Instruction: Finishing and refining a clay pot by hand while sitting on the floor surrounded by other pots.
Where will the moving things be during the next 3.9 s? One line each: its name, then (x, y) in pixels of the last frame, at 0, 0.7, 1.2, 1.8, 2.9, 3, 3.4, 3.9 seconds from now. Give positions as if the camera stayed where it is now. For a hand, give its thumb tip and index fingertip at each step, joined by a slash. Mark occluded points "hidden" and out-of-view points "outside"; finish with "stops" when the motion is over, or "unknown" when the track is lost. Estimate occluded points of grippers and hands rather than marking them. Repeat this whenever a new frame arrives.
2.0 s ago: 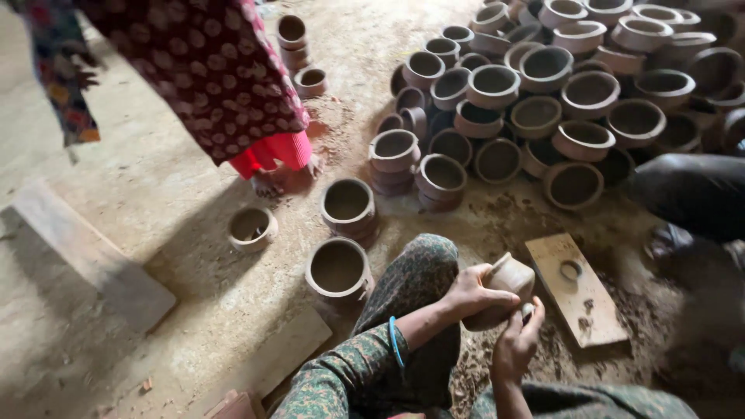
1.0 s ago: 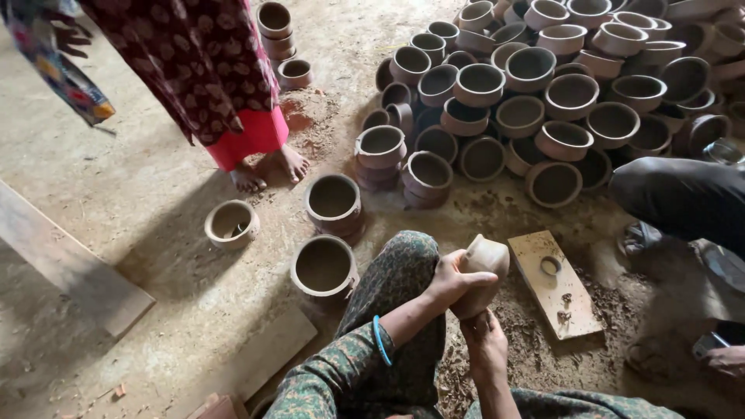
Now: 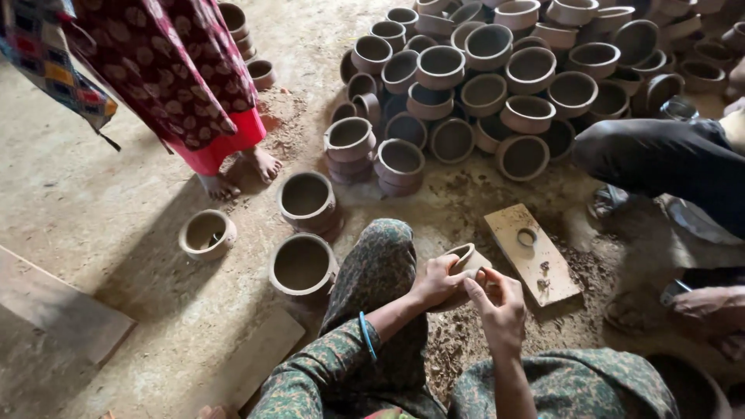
wide clay pot: (459, 272) (452, 291) (494, 244) (500, 242) (502, 260) (504, 260) (499, 260) (497, 240)
small ring scraping tool: (482, 277) (526, 280) (562, 279) (526, 260) (555, 244) (570, 238) (576, 238) (523, 313)
left hand: (473, 272)/(462, 267) (446, 266)/(449, 272) (452, 208)/(475, 212) (455, 213)/(475, 214) (461, 227)/(477, 232) (461, 228)/(478, 233) (456, 229)/(472, 233) (444, 214)/(472, 214)
right hand: (470, 283)/(487, 270) (515, 286)/(535, 277) (551, 287)/(572, 272) (504, 264)/(540, 243) (521, 246)/(561, 224) (544, 242)/(572, 229) (561, 240)/(569, 236) (499, 313)/(526, 300)

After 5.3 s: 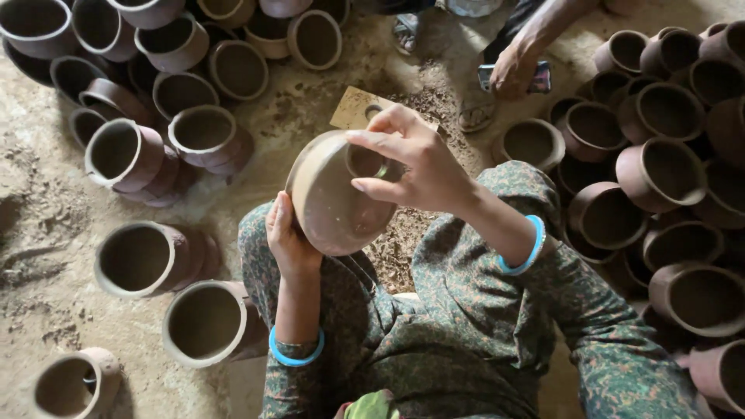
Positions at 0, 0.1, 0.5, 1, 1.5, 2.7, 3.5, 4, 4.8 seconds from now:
wide clay pot: (341, 193) (341, 193) (341, 197) (338, 192) (325, 174) (325, 173) (309, 167) (308, 171) (316, 171)
small ring scraping tool: (365, 159) (377, 154) (358, 163) (403, 139) (351, 219) (363, 163) (343, 232) (384, 168) (418, 206)
left hand: (278, 197)/(298, 185) (278, 197)/(300, 185) (279, 198)/(301, 189) (268, 199)/(292, 183) (261, 195)/(283, 173) (260, 191)/(281, 170) (243, 197)/(264, 172) (256, 201)/(263, 180) (275, 203)/(275, 184)
right hand: (359, 185)/(352, 137) (371, 178)/(363, 131) (350, 187)/(339, 141) (400, 152)/(394, 118) (334, 236)/(337, 194) (338, 175)/(328, 132) (334, 252)/(346, 212) (375, 181)/(390, 146) (432, 213)/(420, 183)

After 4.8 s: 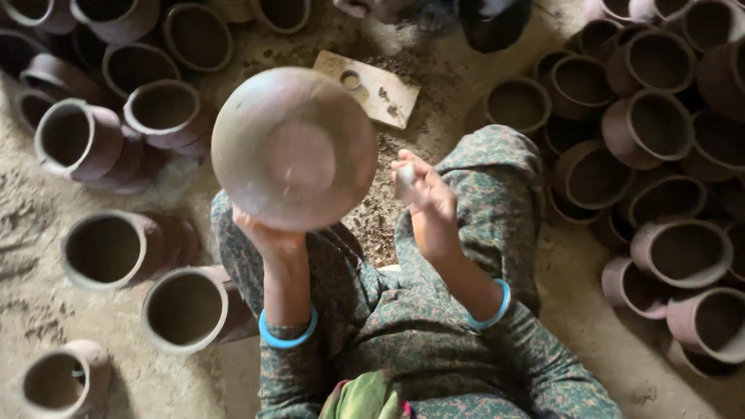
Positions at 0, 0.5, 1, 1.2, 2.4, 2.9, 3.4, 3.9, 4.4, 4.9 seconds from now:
wide clay pot: (293, 148) (359, 205) (366, 174) (381, 176) (420, 176) (393, 200) (400, 198) (395, 193) (394, 193) (414, 202)
small ring scraping tool: (405, 182) (438, 166) (385, 222) (463, 132) (507, 181) (446, 149) (460, 154) (474, 187) (473, 175) (378, 160)
left hand: (251, 185)/(250, 164) (283, 182)/(317, 165) (326, 214)/(312, 152) (336, 220)/(324, 141) (373, 169)/(399, 117) (461, 254)/(436, 188) (434, 254)/(451, 203) (429, 248)/(446, 197) (431, 247)/(444, 197) (445, 246)/(446, 229)
right hand: (420, 188)/(407, 156) (470, 172)/(422, 158) (382, 243)/(388, 195) (465, 156)/(466, 105) (502, 197)/(510, 158) (450, 157)/(435, 130) (461, 173)/(450, 138) (482, 199)/(471, 169) (474, 191)/(468, 152) (379, 174)/(350, 140)

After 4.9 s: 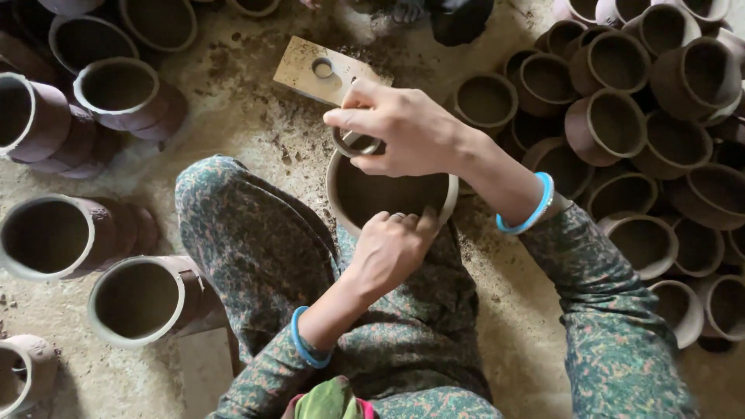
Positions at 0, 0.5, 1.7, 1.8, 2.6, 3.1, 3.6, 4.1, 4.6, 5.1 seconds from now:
wide clay pot: (390, 186) (391, 180) (397, 186) (400, 189) (409, 188) (397, 184) (400, 179) (409, 187) (403, 185) (414, 188)
small ring scraping tool: (357, 139) (457, 152) (482, 142) (464, 142) (405, 130) (484, 192) (419, 107) (437, 124) (472, 145) (442, 130)
left hand: (419, 230)/(421, 213) (424, 228)/(423, 228) (434, 237)/(424, 239) (436, 237)/(424, 242) (441, 245)/(432, 244) (453, 220)/(447, 225) (426, 239)/(418, 230) (427, 243)/(423, 241) (437, 238)/(427, 235) (438, 248)/(427, 243)
right hand: (357, 154)/(329, 116) (446, 175)/(444, 126) (481, 155)/(469, 126) (477, 147)/(455, 116) (404, 153)/(367, 141) (482, 206)/(475, 172) (414, 117)/(395, 79) (439, 144)/(413, 117) (481, 163)/(457, 132) (440, 147)/(419, 114)

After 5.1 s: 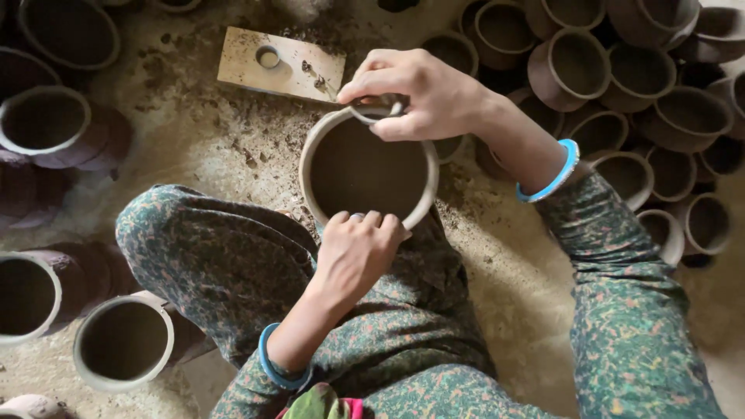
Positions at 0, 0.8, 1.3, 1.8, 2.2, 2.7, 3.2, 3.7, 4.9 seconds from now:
wide clay pot: (369, 171) (386, 105) (715, 223) (581, 249) (570, 196) (527, 196) stops
small ring scraping tool: (376, 108) (473, 209) (575, 253) (543, 230) (497, 210) (474, 194) hidden hidden (335, 197)
pinkish clay pot: (446, 148) (446, 148) (446, 148) (446, 148) (446, 148) (446, 148) (446, 148) (427, 27) (301, 146)
left hand: (402, 231)/(390, 228) (355, 132)/(359, 130) (448, 178)/(441, 157) (290, 139)/(276, 125) (362, 189)/(350, 195) (296, 111)/(295, 101) (270, 172)/(263, 159) (262, 168)/(264, 156) (256, 171)/(265, 144)
right hand: (378, 127)/(347, 96) (468, 232)/(468, 194) (569, 249)/(538, 234) (534, 224)/(530, 229) (487, 213)/(502, 208) (467, 186)/(486, 180) (419, 162)/(418, 161) (428, 47)/(446, 53) (321, 243)/(325, 203)

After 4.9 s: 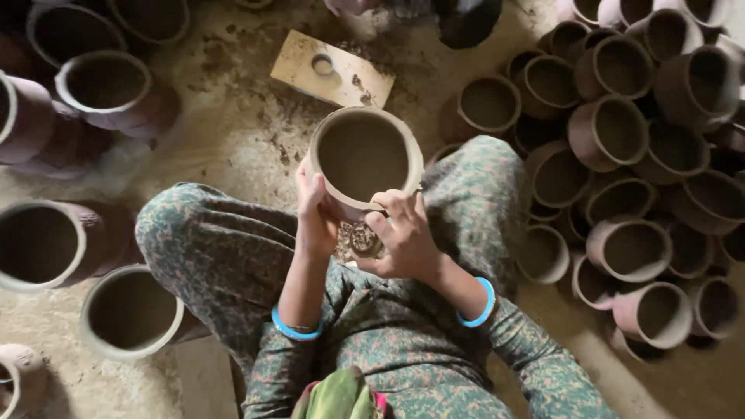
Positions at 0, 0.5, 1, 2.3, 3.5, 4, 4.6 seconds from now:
small ring scraping tool: (380, 213) (396, 150) (369, 149) (430, 172) (385, 188) (417, 137) (393, 148)
pinkish clay pot: (365, 161) (392, 184) (379, 186) (367, 182) (332, 168) (379, 186) (354, 190)
left hand: (313, 171)/(321, 146) (346, 191)/(350, 136) (347, 193)/(342, 141) (329, 201)/(315, 154) (303, 188)/(292, 151) (347, 191)/(342, 161) (309, 186)/(320, 160)
right hand: (354, 253)/(369, 217) (389, 167)/(380, 122) (371, 167)/(345, 140) (431, 177)/(427, 150) (383, 197)/(390, 170) (423, 145)/(408, 119) (393, 160)/(381, 131)

